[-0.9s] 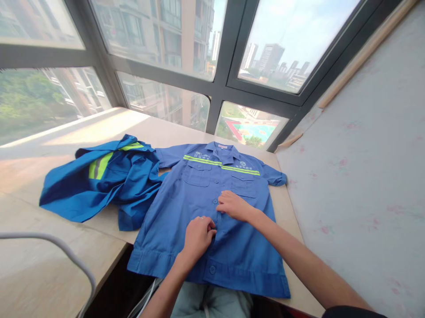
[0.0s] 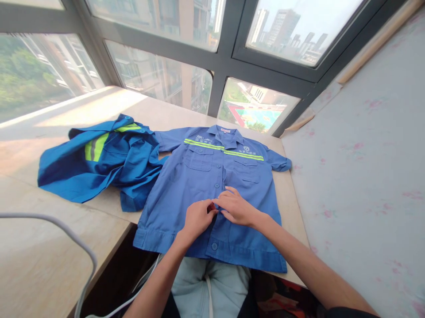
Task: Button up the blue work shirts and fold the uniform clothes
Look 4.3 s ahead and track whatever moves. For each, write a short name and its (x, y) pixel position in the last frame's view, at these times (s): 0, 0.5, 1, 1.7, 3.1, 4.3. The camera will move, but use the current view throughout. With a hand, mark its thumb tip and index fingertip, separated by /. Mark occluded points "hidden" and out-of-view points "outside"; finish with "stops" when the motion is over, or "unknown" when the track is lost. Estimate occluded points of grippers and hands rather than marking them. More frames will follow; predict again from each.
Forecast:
left hand: (215, 210)/(214, 212) (216, 208)/(216, 204) (216, 208)/(214, 204) (216, 208)/(217, 212) (214, 219)/(217, 210) (216, 215)/(218, 211)
right hand: (223, 209)/(213, 205) (222, 209)/(218, 212) (223, 210)/(219, 213) (223, 211)/(215, 209) (221, 211)/(213, 210) (219, 208)/(217, 211)

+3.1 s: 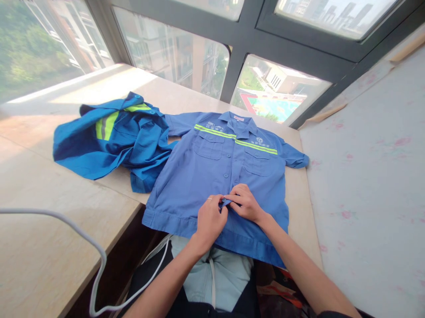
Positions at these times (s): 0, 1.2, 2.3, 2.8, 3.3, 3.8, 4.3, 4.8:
left hand: (221, 207)/(225, 199) (223, 204)/(226, 200) (224, 204)/(225, 202) (222, 205)/(225, 201) (220, 203)/(226, 199) (223, 202)/(225, 200) (223, 199)/(224, 201) (223, 198)/(223, 201)
right hand: (229, 200)/(221, 199) (227, 197)/(224, 200) (228, 199)/(223, 201) (229, 200)/(224, 201) (228, 198)/(223, 201) (225, 195)/(224, 193) (237, 190)/(238, 189) (233, 196)/(235, 195)

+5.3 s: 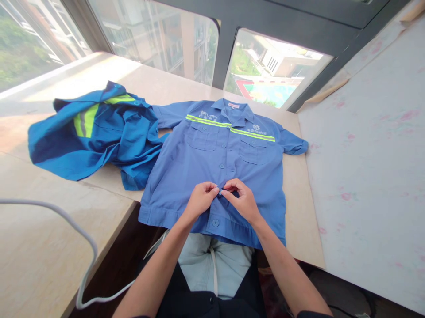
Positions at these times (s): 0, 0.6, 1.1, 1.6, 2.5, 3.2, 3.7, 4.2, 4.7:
left hand: (219, 189)/(219, 192) (217, 185)/(216, 195) (223, 189)/(220, 192) (215, 191)/(215, 187) (209, 210)/(205, 190) (204, 208)/(199, 191) (232, 189)/(234, 191) (236, 188)/(236, 188) (230, 181)/(231, 185)
right hand: (222, 191)/(225, 189) (219, 195)/(221, 194) (222, 193)/(222, 195) (229, 188)/(225, 188) (247, 204)/(245, 188) (246, 203)/(244, 188) (238, 189)/(232, 196) (234, 186)/(230, 195) (228, 180)/(226, 190)

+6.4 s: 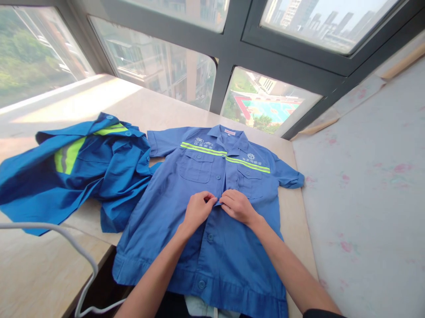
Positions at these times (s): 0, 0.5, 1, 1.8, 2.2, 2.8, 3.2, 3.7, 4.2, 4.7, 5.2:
right hand: (221, 202)/(220, 205) (221, 203)/(216, 201) (219, 203)/(216, 200) (219, 202)/(215, 201) (218, 201)/(215, 201) (219, 201)/(215, 200) (219, 198)/(215, 199) (221, 199)/(217, 193) (216, 207)/(215, 206) (217, 211)/(214, 208) (218, 212)/(214, 209)

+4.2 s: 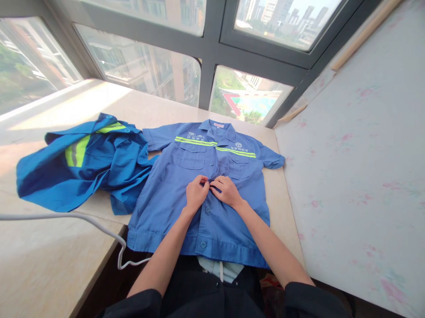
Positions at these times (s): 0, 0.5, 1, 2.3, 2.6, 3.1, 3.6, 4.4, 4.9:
light blue short-sleeved work shirt: (210, 184) (210, 184) (214, 186) (209, 190) (209, 190) (208, 190) (209, 191) (209, 191) (208, 199)
left hand: (206, 183)/(208, 180) (210, 180)/(210, 178) (212, 180)/(209, 180) (215, 181)/(210, 182) (214, 180)/(209, 182) (211, 180)/(209, 183) (209, 180)/(207, 182) (215, 210)/(212, 191) (216, 214)/(211, 192)
right hand: (211, 187)/(210, 187) (212, 191)/(209, 189) (212, 192)/(209, 190) (215, 187)/(211, 187) (213, 187)/(212, 188) (212, 188)/(214, 192) (212, 188)/(211, 185) (211, 183)/(213, 185) (226, 193)/(225, 180)

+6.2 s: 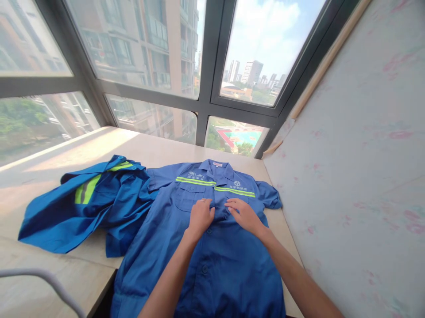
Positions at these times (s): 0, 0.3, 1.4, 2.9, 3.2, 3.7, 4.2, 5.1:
light blue short-sleeved work shirt: (209, 230) (208, 224) (204, 221) (199, 225) (200, 226) (201, 226) (201, 228) (205, 229)
right hand: (229, 207)/(223, 205) (224, 186)/(217, 178) (218, 203)/(207, 200) (215, 204)/(211, 204) stops

